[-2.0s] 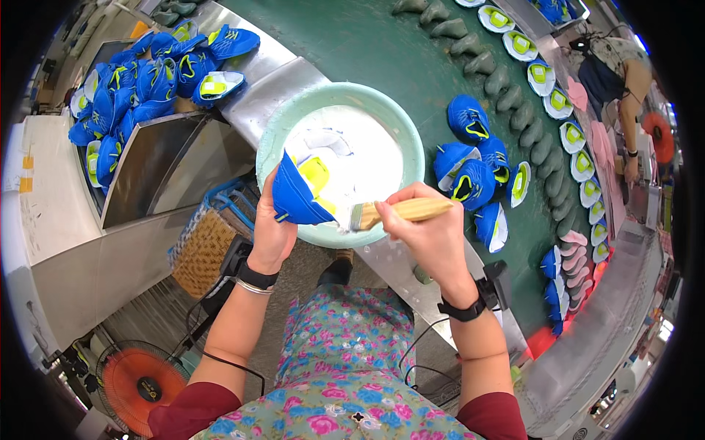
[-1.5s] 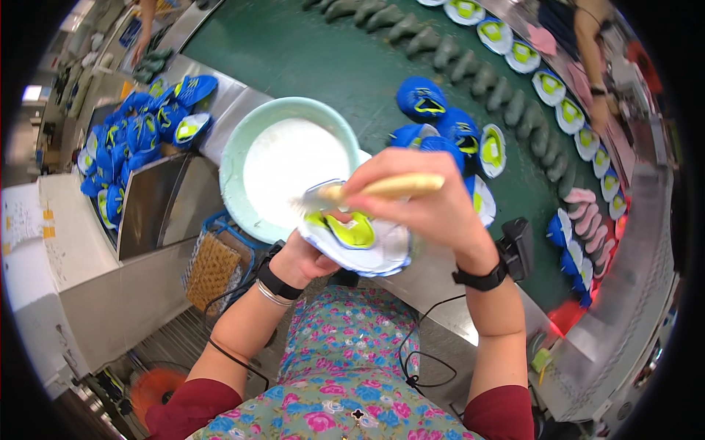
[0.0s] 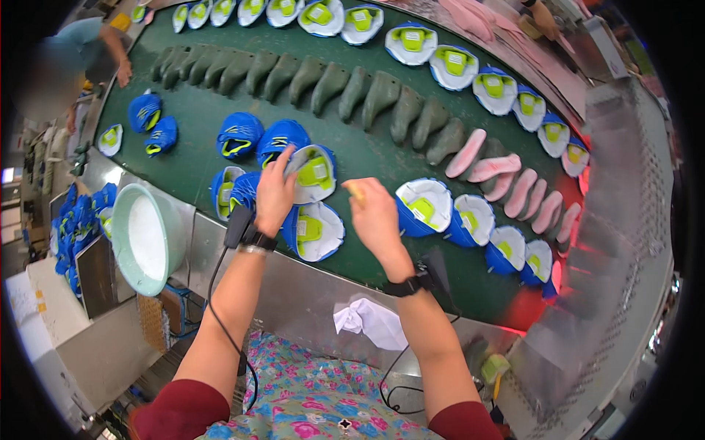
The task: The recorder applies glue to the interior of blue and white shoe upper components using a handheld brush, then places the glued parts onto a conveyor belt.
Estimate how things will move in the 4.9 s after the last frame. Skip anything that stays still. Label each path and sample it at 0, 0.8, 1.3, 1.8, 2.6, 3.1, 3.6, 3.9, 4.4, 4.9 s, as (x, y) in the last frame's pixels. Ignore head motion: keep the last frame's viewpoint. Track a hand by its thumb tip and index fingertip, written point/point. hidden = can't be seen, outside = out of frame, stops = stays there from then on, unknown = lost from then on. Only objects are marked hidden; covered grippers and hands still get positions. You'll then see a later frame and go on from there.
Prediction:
wooden glue brush: (355, 191) (346, 181) (346, 196) (205, 305) (142, 227) (125, 249) (111, 247) (128, 246) (421, 319) (443, 285)
blue and white shoe upper: (311, 173) (322, 173) (319, 159) (163, 290) (119, 284) (114, 266) (126, 263) (158, 275) (321, 213) (355, 175)
blue and white shoe upper: (313, 231) (203, 156) (196, 159) stops
left hand: (296, 178)/(287, 154) (209, 184)/(218, 160) (301, 185)/(306, 180) (197, 299)/(181, 251) (131, 293)/(126, 277) (124, 274)/(121, 260) (128, 259)/(134, 256) (163, 260)/(171, 268) (301, 226)/(309, 211) (336, 195)/(340, 180)
right hand: (352, 199)/(350, 189) (339, 186)/(353, 159) (327, 200)/(326, 181) (196, 312)/(192, 302) (141, 233)/(140, 225) (121, 251)/(128, 249) (109, 249)/(111, 245) (126, 248)/(127, 243) (426, 310)/(423, 316) (442, 267)/(433, 268)

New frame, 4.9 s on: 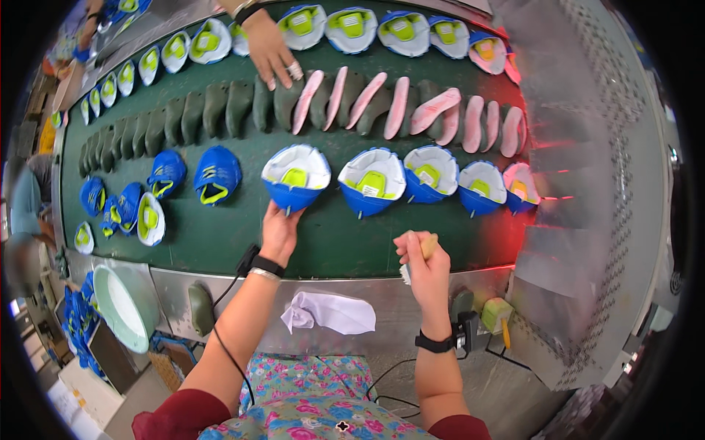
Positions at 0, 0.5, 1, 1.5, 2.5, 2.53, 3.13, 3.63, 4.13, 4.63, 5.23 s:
wooden glue brush: (420, 255) (477, 216) (486, 214) (444, 203) (380, 206) (356, 210) (178, 298) (104, 309) (94, 320) (97, 318) (100, 299)
blue and white shoe upper: (295, 177) (289, 186) (286, 185) (296, 187) (342, 176) stops
blue and white shoe upper: (217, 175) (217, 175) (217, 175) (217, 175) (217, 175) (217, 175) (152, 265) (136, 374) (118, 333) (101, 321) (117, 325)
left hand: (287, 203)/(287, 186) (274, 212)/(274, 197) (270, 217)/(269, 201) (277, 219)/(277, 201) (255, 193)/(246, 193) (245, 190)/(230, 186) (167, 297)/(152, 261) (132, 376)/(128, 358) (123, 342)/(116, 326) (107, 328)/(102, 316) (124, 318)/(130, 317)
right hand: (412, 237)/(403, 240) (467, 213)/(473, 210) (473, 210)/(478, 197) (423, 203)/(432, 189) (360, 210)/(368, 202) (336, 210)/(345, 206) (168, 317)/(161, 293) (100, 309)/(103, 305) (94, 322)/(92, 316) (95, 319)/(99, 316) (99, 303)/(100, 299)

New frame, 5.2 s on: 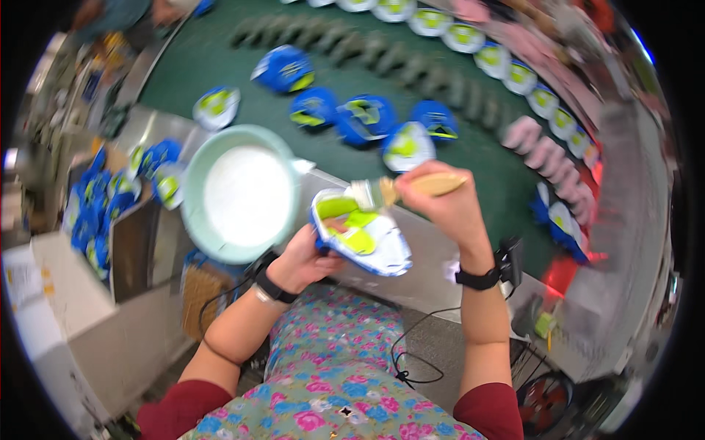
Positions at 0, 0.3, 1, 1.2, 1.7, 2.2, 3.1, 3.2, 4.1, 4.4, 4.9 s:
wooden glue brush: (408, 188) (537, 267) (494, 204) (479, 169) (312, 188) (233, 179) (236, 177) (240, 171) (520, 277) (497, 243) (423, 172)
blue and white shoe upper: (359, 231) (479, 206) (509, 188) stops
blue and white shoe upper: (434, 121) (434, 121) (429, 118) (470, 142) (266, 251) (202, 256) (184, 219) (189, 216) (456, 172) (463, 164) (463, 164)
blue and white shoe upper: (408, 146) (408, 146) (408, 146) (408, 146) (408, 146) (408, 146) (408, 146) (408, 146) (408, 146) (395, 156) (405, 143)
left hand: (340, 227)/(350, 229) (449, 211)/(449, 194) (423, 146)/(429, 118) (463, 156)/(448, 132) (272, 270)/(256, 233) (198, 271)/(202, 254) (183, 229)/(181, 211) (185, 228)/(185, 210) (440, 188)/(429, 164) (396, 176)/(381, 158) (373, 187)/(358, 161)
right hand: (398, 192)/(400, 188) (541, 255)/(535, 261) (487, 186)/(481, 183) (460, 173)/(463, 156) (282, 207)/(277, 194) (231, 185)/(231, 177) (228, 181)/(233, 180) (232, 174)/(236, 172) (528, 259)/(518, 268) (490, 228)/(484, 233) (395, 158)/(396, 151)

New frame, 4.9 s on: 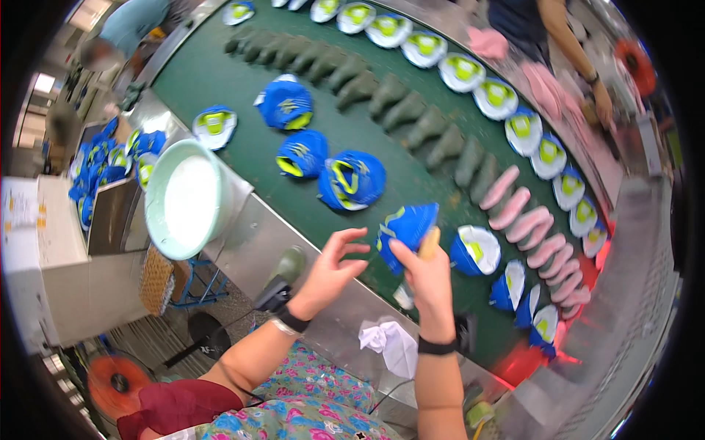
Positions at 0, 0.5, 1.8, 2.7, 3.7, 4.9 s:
wooden glue brush: (419, 264) (170, 191) (188, 180) (428, 347) (427, 249) (187, 232)
blue and white shoe upper: (407, 233) (152, 266) (164, 208) (388, 220) (429, 221) (429, 221)
blue and white shoe upper: (354, 178) (354, 178) (354, 178) (354, 178) (340, 174) (173, 207)
left hand: (364, 262)/(358, 229) (163, 279)/(161, 248) (161, 214)/(170, 200) (372, 227)/(365, 199) (310, 167)/(328, 164) (184, 232)/(189, 182)
right hand: (393, 242)/(399, 230) (162, 180)/(167, 177) (181, 183)/(188, 184) (447, 331)/(430, 341) (408, 237)/(417, 224) (176, 239)/(182, 224)

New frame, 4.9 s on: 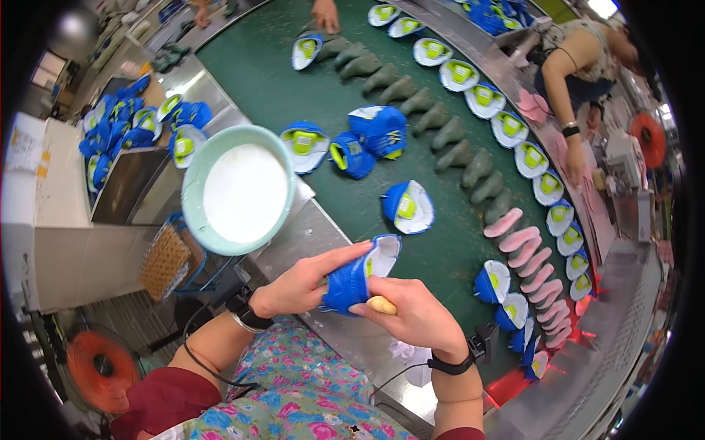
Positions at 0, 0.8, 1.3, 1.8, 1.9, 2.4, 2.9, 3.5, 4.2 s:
wooden glue brush: (381, 305) (239, 179) (234, 200) (232, 188) (243, 197) (478, 348) (481, 305) (429, 254) (422, 283)
blue and white shoe upper: (360, 275) (200, 221) (196, 189) (226, 207) (256, 232) (451, 251) (475, 260) stops
blue and white shoe upper: (306, 49) (306, 49) (306, 49) (306, 49) (306, 49) (306, 49) (306, 49) (307, 66) (452, 225)
left hand: (335, 289)/(368, 246) (194, 240)/(194, 212) (192, 204)/(191, 184) (223, 201)/(237, 203) (255, 206)/(279, 209) (428, 259)/(432, 237) (352, 121)/(349, 110) (303, 53)/(308, 51) (429, 192)/(422, 182)
right hand: (362, 309)/(366, 293) (232, 185)/(235, 175) (223, 196)/(232, 203) (223, 192)/(227, 184) (231, 200)/(232, 189) (489, 337)/(478, 341) (482, 286)/(474, 284) (413, 247)/(424, 242) (416, 272)/(428, 266)

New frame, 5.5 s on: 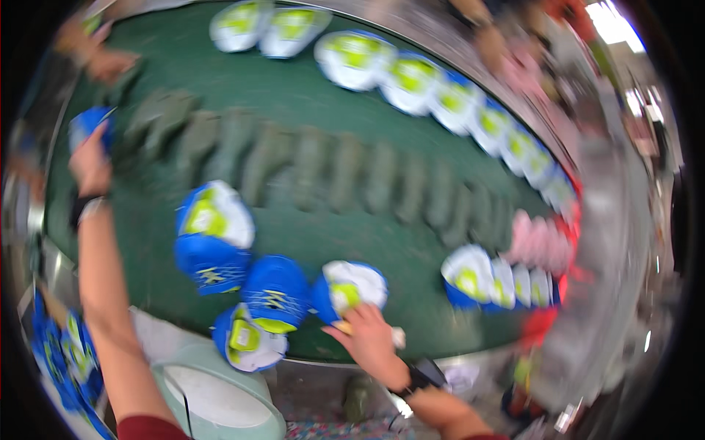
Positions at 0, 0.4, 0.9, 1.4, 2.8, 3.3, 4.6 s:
wooden glue brush: (366, 331) (393, 356) (447, 395) outside outside outside (435, 299)
blue and white shoe upper: (350, 291) (388, 323) (459, 366) outside (184, 422) (225, 436) (364, 254)
blue and white shoe upper: (91, 130) (428, 257) (426, 268) (426, 268) (426, 268) (426, 268) (437, 271)
left hand: (108, 122)/(108, 124) (401, 297)/(410, 288) (403, 360)/(425, 332) outside (188, 429)/(165, 407) (201, 429)/(212, 409) (346, 264)/(325, 253)
right hand: (332, 331)/(348, 319) (374, 355)/(377, 344) (438, 398)/(444, 388) outside outside outside (422, 296)/(427, 291)

